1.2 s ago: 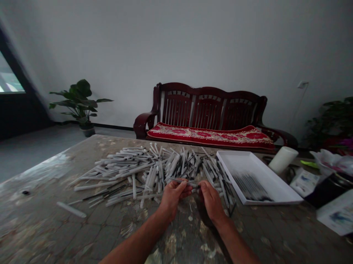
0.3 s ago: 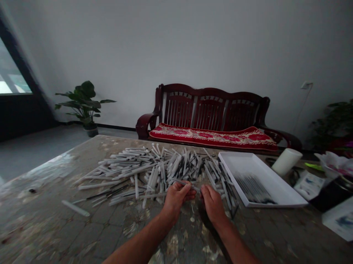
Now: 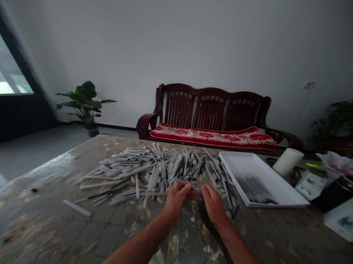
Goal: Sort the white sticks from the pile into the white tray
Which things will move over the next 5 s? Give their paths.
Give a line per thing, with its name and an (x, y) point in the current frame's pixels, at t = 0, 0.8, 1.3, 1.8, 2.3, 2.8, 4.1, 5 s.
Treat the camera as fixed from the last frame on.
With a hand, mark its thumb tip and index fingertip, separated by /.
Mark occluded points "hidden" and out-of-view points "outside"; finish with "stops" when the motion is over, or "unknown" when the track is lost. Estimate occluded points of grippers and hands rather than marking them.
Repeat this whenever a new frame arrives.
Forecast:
translucent white pen barrel: (188, 185) (191, 187) (182, 179) (182, 179) (184, 181) (184, 183) (252, 189) (271, 191)
left hand: (194, 183)/(190, 185) (190, 180)/(195, 193) (189, 180)/(187, 182) (186, 178)/(182, 179) (188, 180)/(185, 181) (191, 183)/(187, 182) (201, 210)/(211, 208) (199, 211)/(199, 218)
right hand: (202, 185)/(202, 196) (205, 184)/(204, 193) (198, 192)/(193, 192) (206, 184)/(206, 181) (201, 185)/(201, 182) (198, 187)/(199, 186) (252, 171)/(246, 172) (266, 182)/(263, 181)

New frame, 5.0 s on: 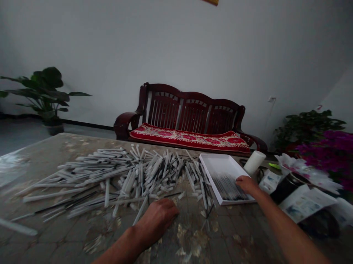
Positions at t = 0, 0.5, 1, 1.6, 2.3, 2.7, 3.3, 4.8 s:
translucent white pen barrel: (141, 210) (141, 210) (141, 210) (134, 227) hidden hidden (166, 195) (154, 191)
thin black pen refill: (172, 195) (172, 195) (178, 189) (186, 180) (187, 185) (187, 186) (177, 192) hidden
left hand: (175, 214)/(174, 221) (171, 212)/(174, 216) (168, 208)/(170, 210) (145, 209)/(137, 206) (163, 195)/(166, 195) (162, 194)/(165, 194) (168, 197)/(172, 195) (157, 187)/(157, 190)
right hand: (237, 181)/(234, 181) (182, 194)/(179, 193) (182, 196)/(176, 194) (179, 185)/(175, 187) (187, 185)/(185, 186) (187, 185)/(184, 186) (174, 193)/(176, 192) (163, 179)/(164, 174)

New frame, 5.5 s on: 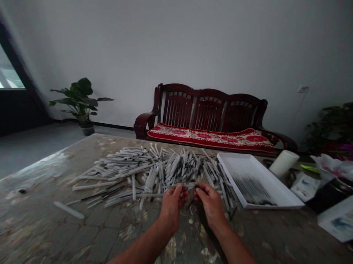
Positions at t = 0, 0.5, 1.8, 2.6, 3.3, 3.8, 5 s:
translucent white pen barrel: (179, 186) (179, 186) (182, 185) (184, 186) stops
left hand: (182, 184)/(182, 187) (181, 184)/(183, 187) (187, 182)/(185, 186) (188, 184)/(187, 186) (189, 184)/(188, 187) (190, 184)/(188, 189) (192, 189)/(192, 192)
right hand: (196, 188)/(195, 184) (197, 188)/(196, 184) (199, 188)/(196, 185) (199, 188)/(198, 193) (201, 186)/(200, 193) (200, 186)/(200, 198) (215, 194)/(213, 193)

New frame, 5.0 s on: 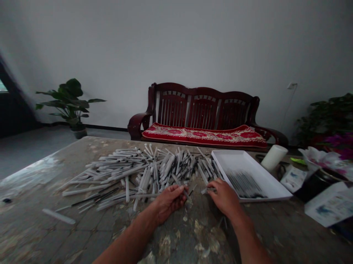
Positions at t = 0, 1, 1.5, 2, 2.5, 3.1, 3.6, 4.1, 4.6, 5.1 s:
translucent white pen barrel: (179, 184) (178, 181) (178, 181) (181, 192) (182, 185) (176, 183) (177, 183) (180, 185) stops
small translucent pen cap: (208, 191) (192, 186) (189, 186) hidden hidden hidden hidden hidden hidden hidden
left hand: (186, 187)/(186, 190) (184, 180)/(180, 181) (185, 181)/(182, 182) (189, 194)/(188, 191) (185, 186)/(182, 184) (181, 181)/(178, 182) (182, 181)/(178, 182) (184, 183)/(181, 184) (186, 185)/(183, 185) (184, 182)/(181, 184)
right hand: (209, 190)/(207, 189) (195, 189)/(191, 187) (190, 186)/(193, 188) unknown

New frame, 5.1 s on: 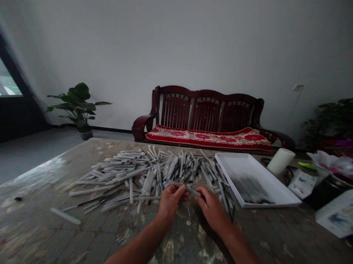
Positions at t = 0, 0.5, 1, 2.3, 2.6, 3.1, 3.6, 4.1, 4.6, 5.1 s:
translucent white pen barrel: (184, 188) (185, 190) (194, 208) hidden hidden hidden hidden hidden hidden hidden
thin black pen refill: (189, 199) (189, 199) (189, 199) (189, 199) (189, 199) (189, 199) (189, 199) (189, 199) (189, 199) (182, 191)
translucent white pen barrel: hidden hidden hidden hidden hidden hidden hidden hidden (183, 185) (167, 179)
left hand: (188, 185)/(184, 187) (189, 187)/(186, 188) (193, 207)/(201, 203) (186, 195)/(190, 195) (179, 190)/(184, 189) (186, 196)/(188, 196) (185, 196)/(190, 194) (185, 199)/(188, 194) (178, 185)/(182, 183) (170, 176)/(171, 178)
right hand: (195, 195)/(193, 194) (195, 195)/(197, 205) (198, 204)/(194, 216) unknown

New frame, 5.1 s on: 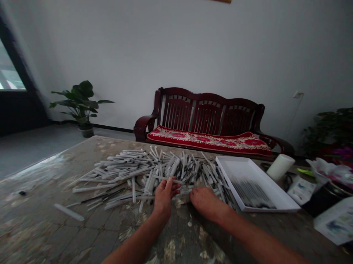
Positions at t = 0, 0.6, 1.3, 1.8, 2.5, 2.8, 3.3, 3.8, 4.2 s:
thin black pen refill: (185, 193) (195, 190) (194, 188) hidden hidden hidden hidden hidden hidden
translucent white pen barrel: (170, 180) (170, 182) (181, 187) (178, 187) (178, 187) (178, 187) (180, 188) stops
left hand: (173, 177)/(174, 179) (173, 180)/(175, 182) (189, 188)/(187, 190) (183, 185)/(183, 186) (184, 185)/(183, 186) (185, 185)/(183, 186) (188, 187)/(186, 187) (190, 187)/(186, 188) (191, 189)/(188, 189)
right hand: (196, 200)/(192, 201) (205, 195)/(201, 195) (198, 190)/(195, 182) (216, 184)/(212, 182) (215, 185)/(212, 187) (207, 187)/(204, 185) (198, 190)/(200, 187) stops

